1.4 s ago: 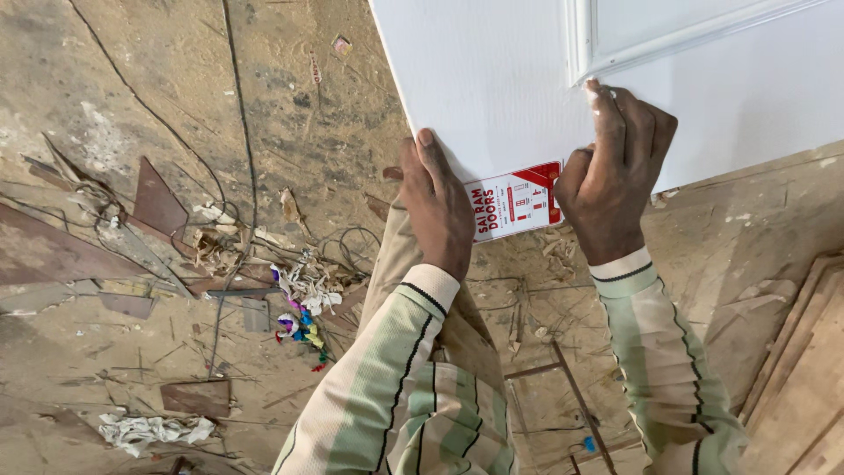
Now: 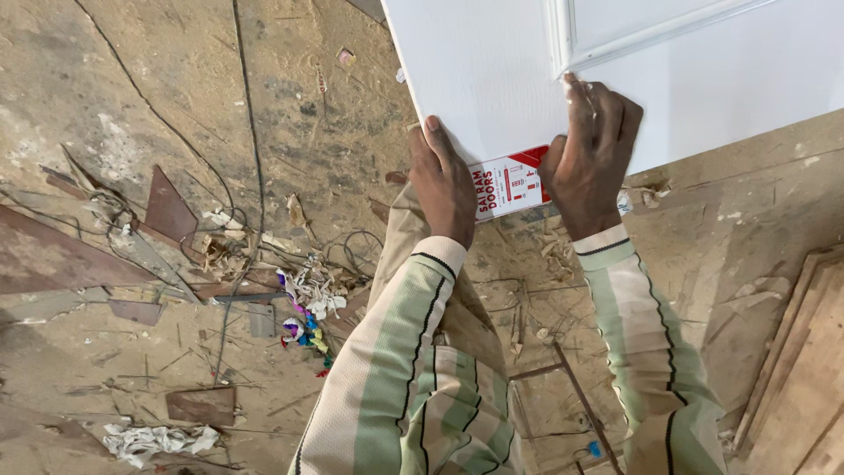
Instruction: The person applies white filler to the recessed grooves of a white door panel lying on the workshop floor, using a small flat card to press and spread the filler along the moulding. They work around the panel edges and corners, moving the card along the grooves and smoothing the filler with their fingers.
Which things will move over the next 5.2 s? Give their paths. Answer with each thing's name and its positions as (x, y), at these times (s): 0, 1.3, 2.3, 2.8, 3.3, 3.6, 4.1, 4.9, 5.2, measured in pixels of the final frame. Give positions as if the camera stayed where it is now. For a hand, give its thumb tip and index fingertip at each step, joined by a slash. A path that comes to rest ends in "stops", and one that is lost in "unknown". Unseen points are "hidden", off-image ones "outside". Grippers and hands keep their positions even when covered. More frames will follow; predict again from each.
left hand: (426, 122)/(446, 145) (422, 120)/(437, 134) (434, 97)/(444, 115) (428, 85)/(434, 101) (425, 80)/(434, 94) (429, 77)/(432, 97) (419, 79)/(429, 98) (412, 138)/(384, 138) outside
right hand: (577, 127)/(573, 84) (579, 117)/(574, 102) (611, 95)/(586, 62) (658, 172)/(689, 137) outside outside (638, 13)/outside (587, 4)/outside (556, 28)/outside

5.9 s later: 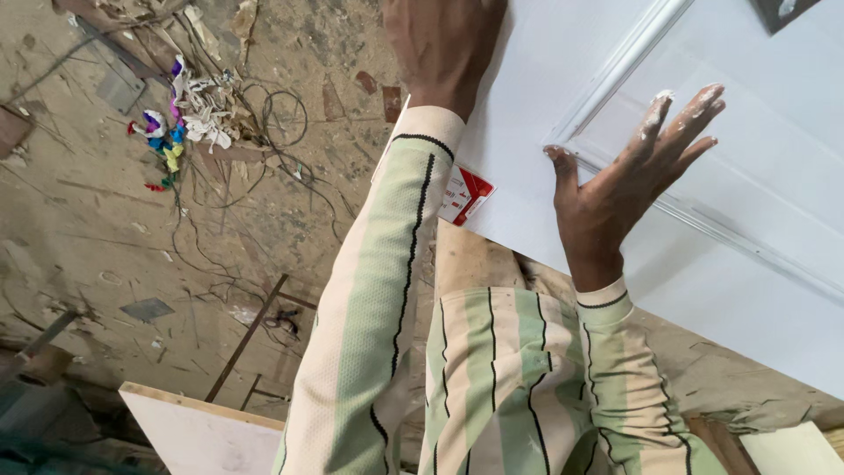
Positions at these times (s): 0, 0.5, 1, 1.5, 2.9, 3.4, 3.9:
left hand: outside/(464, 2) outside outside/(470, 19) (513, 8)/(498, 45) unknown
right hand: (551, 155)/(668, 108) (613, 169)/(738, 157) (569, 162)/(655, 133) (574, 166)/(640, 129) (554, 184)/(594, 150) (545, 184)/(589, 154) (609, 190)/(638, 175)

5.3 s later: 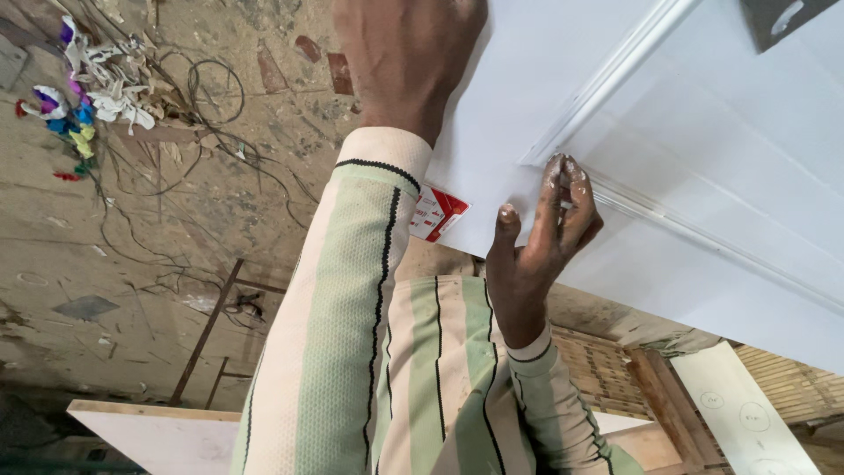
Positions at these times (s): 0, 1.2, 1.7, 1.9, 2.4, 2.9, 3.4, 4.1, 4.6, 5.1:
dark flat card smeared with white filler: (785, 18) (785, 18) (785, 18) (785, 18) (785, 18) (785, 18) (785, 18) (785, 18) (785, 18) outside
right hand: (505, 203)/(551, 162) (518, 200)/(579, 156) (505, 209)/(571, 162) (537, 213)/(581, 165) (548, 208)/(592, 170) (540, 209)/(579, 165) (563, 192)/(633, 137) (621, 214)/(641, 176) (614, 227)/(616, 202) (544, 285)/(544, 262)

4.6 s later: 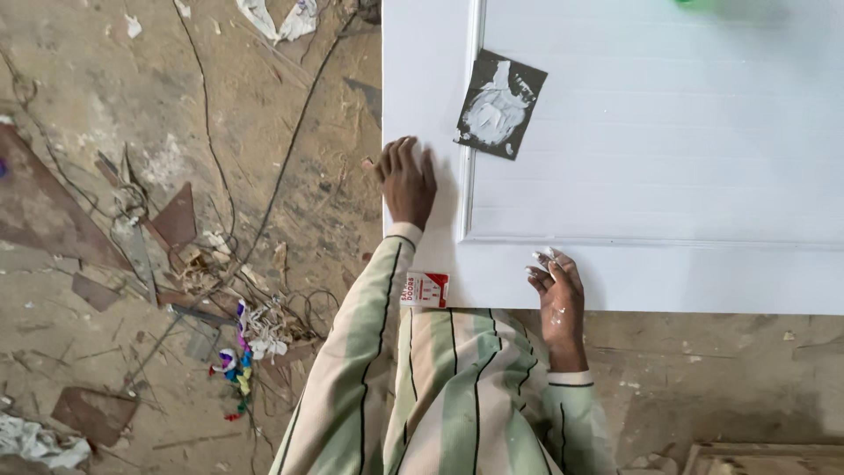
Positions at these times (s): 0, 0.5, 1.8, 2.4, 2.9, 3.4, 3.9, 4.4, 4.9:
dark flat card smeared with white filler: (500, 104) (506, 111) (597, 198) (665, 250) (750, 264) outside outside outside outside
left hand: (425, 151)/(411, 141) (463, 99)/(452, 103) (516, 155)/(515, 159) (596, 202)/(596, 208) (665, 214)/(662, 216) (763, 186)/(763, 189) (796, 209)/(791, 214) (778, 256)/(775, 262) (789, 242)/(785, 247)
right hand: (554, 266)/(551, 253) (570, 335)/(564, 321) (601, 423)/(587, 398) (653, 457)/(640, 429) (666, 419)/(661, 408) (805, 408)/(797, 394) outside outside outside

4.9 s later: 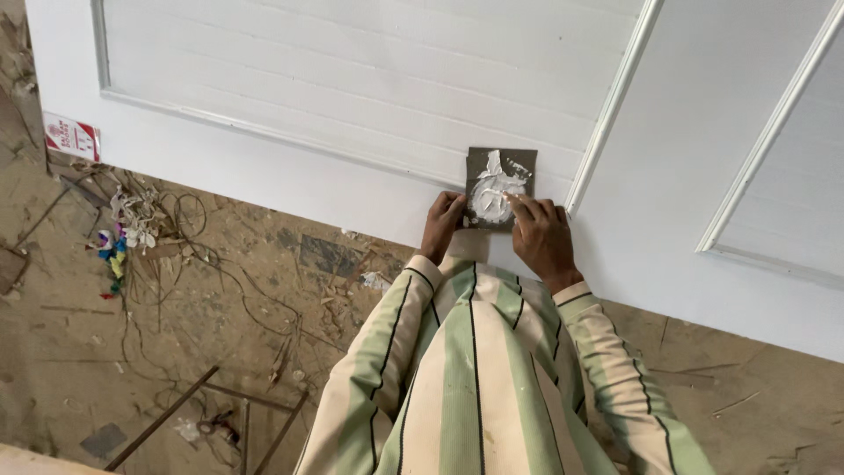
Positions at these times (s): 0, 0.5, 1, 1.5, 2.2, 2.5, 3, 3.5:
left hand: (464, 193)/(467, 199) (472, 180)/(462, 186) (494, 162)/(481, 157) stops
right hand: (520, 219)/(512, 197) (522, 169)/(514, 141) (514, 168)/(516, 142) (524, 173)/(521, 157) (538, 165)/(522, 151) (535, 171)/(519, 157) (532, 181)/(515, 167) (576, 202)/(565, 187)

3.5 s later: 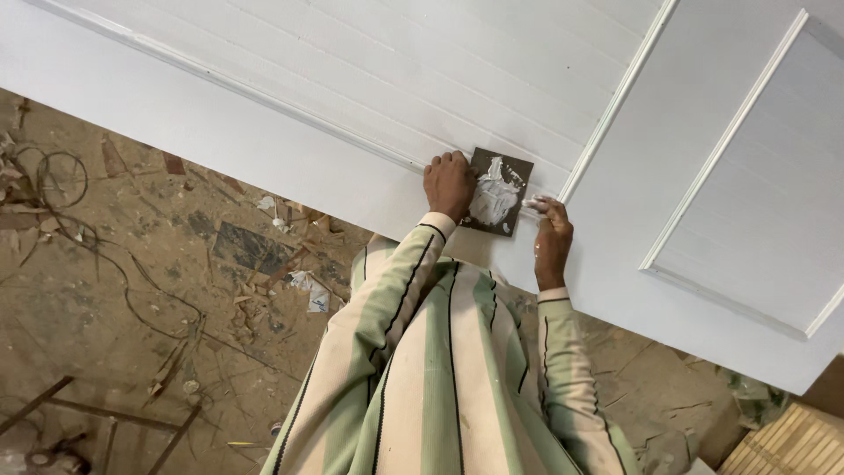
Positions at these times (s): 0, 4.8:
right hand: (541, 218)/(534, 204) (533, 280)/(546, 260)

